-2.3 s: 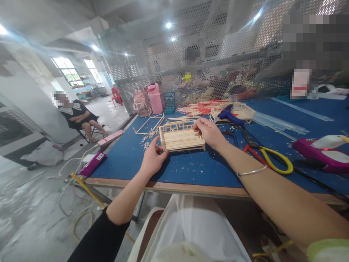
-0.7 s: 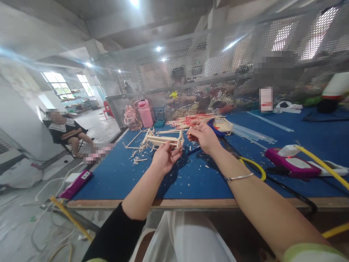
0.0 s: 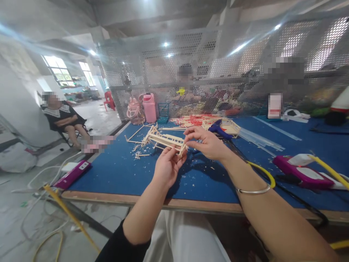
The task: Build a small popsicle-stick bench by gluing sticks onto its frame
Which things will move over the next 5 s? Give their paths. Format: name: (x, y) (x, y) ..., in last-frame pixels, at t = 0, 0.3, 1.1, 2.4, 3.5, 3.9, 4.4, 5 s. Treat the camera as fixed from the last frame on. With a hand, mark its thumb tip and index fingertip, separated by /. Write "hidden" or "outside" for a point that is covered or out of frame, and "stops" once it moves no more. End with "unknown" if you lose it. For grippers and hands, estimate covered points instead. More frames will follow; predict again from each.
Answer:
small wooden stick bench: (166, 142) (163, 146) (177, 126) (187, 143) (184, 140) (180, 142) (182, 143) (178, 152)
short wooden stick piece: hidden hidden hidden (178, 165) (178, 166) (179, 165) (180, 165) (175, 158)
left hand: (177, 147)/(175, 146) (178, 156)/(176, 154) (185, 159)/(184, 148) (176, 161)/(176, 160) (179, 167)/(177, 166) (181, 168)/(180, 168) (181, 167)/(177, 161) (175, 161)/(171, 155)
right hand: (185, 143)/(184, 145) (180, 148)/(179, 153) (186, 155)/(180, 157) (183, 164)/(179, 165) (184, 168)/(178, 165) (185, 167)/(179, 167) (191, 158)/(187, 159) (186, 154)/(184, 156)

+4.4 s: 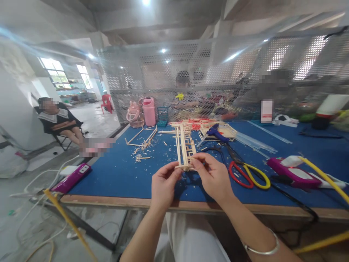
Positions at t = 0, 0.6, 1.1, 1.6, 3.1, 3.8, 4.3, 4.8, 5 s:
small wooden stick bench: (185, 146) (182, 154) (178, 153) (178, 153) (173, 148) (177, 149) (176, 148) (172, 148) (172, 148)
short wooden stick piece: (183, 167) (178, 161) (176, 160) hidden (162, 165) (181, 172) (197, 179) (196, 177) (195, 177)
left hand: (184, 168)/(180, 163) (178, 163)/(174, 157) (176, 160)/(176, 157) (176, 155)/(174, 158) (162, 164)/(160, 164) (191, 184)/(192, 181) (158, 139)/(158, 137) (149, 138)/(147, 138) (162, 131)/(163, 131)
right hand: (194, 160)/(190, 161) (189, 156)/(187, 158) (179, 159)/(177, 162) (180, 160)/(176, 161) (191, 155)/(184, 158) (193, 186)/(190, 185) (197, 178)/(196, 179) stops

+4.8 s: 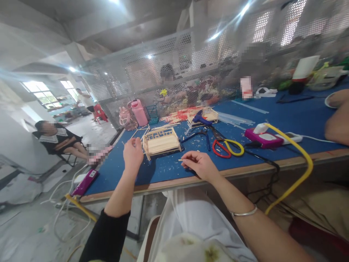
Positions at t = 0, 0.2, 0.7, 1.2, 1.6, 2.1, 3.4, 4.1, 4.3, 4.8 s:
short wooden stick piece: (181, 160) (180, 160) (184, 156) (183, 148) (182, 142) (180, 147) (179, 147) (179, 148) (179, 148) hidden
left hand: (139, 138)/(139, 138) (150, 130)/(151, 129) (168, 141)/(167, 142) (177, 150)/(180, 145) (176, 151)/(178, 150) (175, 151)/(175, 152) stops
right hand: (182, 162)/(182, 161) (181, 162)/(182, 161) (184, 155)/(184, 155) (176, 145)/(179, 147) (185, 139)/(184, 137) (184, 149)/(180, 150) (181, 151)/(179, 151) (182, 151)/(179, 151) (180, 149)/(180, 152) (177, 149)/(180, 152)

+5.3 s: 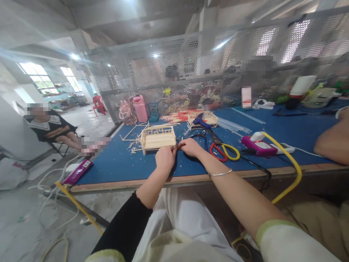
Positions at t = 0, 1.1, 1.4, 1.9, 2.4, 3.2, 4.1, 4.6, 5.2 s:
blue hot glue gun: (200, 121) (200, 121) (200, 121) (200, 121) (200, 121) (200, 121) (208, 111) (216, 111) (193, 158)
left hand: (175, 149)/(174, 152) (174, 150)/(173, 152) (175, 150)/(174, 152) (175, 151)/(174, 154) (175, 152)/(174, 154) (161, 161)/(162, 162) (173, 151)/(170, 153) (172, 147)/(173, 152) (137, 152)/(139, 152)
right hand: (182, 148)/(176, 150) (173, 147)/(177, 151) (173, 147)/(177, 151) (178, 149)/(176, 151) (183, 146)/(177, 147) (191, 128)/(193, 126) (205, 117)/(209, 112) (210, 122)/(214, 129) (201, 162)/(191, 154)

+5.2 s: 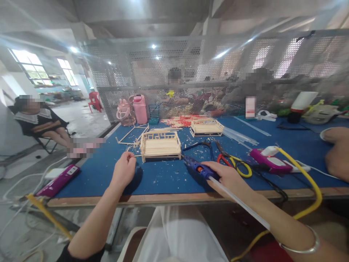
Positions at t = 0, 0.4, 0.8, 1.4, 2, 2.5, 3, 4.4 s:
blue hot glue gun: (200, 170) (208, 170) (208, 154) (205, 154) (204, 154) (205, 155) (206, 155) (207, 160)
left hand: (135, 159)/(137, 158) (150, 150)/(147, 154) (150, 151)/(148, 158) (148, 156)/(146, 162) stops
right hand: (210, 177)/(198, 166) (211, 176)/(205, 166) (210, 164)/(205, 157) (204, 161)/(200, 153) (204, 162)/(201, 154) (206, 162)/(202, 154) (206, 163)/(202, 154) (207, 167)/(202, 158)

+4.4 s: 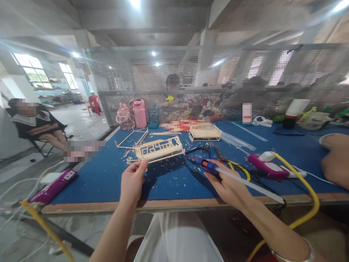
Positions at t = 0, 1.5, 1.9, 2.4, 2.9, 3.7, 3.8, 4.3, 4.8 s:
blue hot glue gun: (206, 165) (207, 132) stops
right hand: (207, 172)/(201, 163) (187, 175)/(185, 176) (186, 170)/(185, 173) (191, 160)/(189, 164) (188, 165)/(183, 165) stops

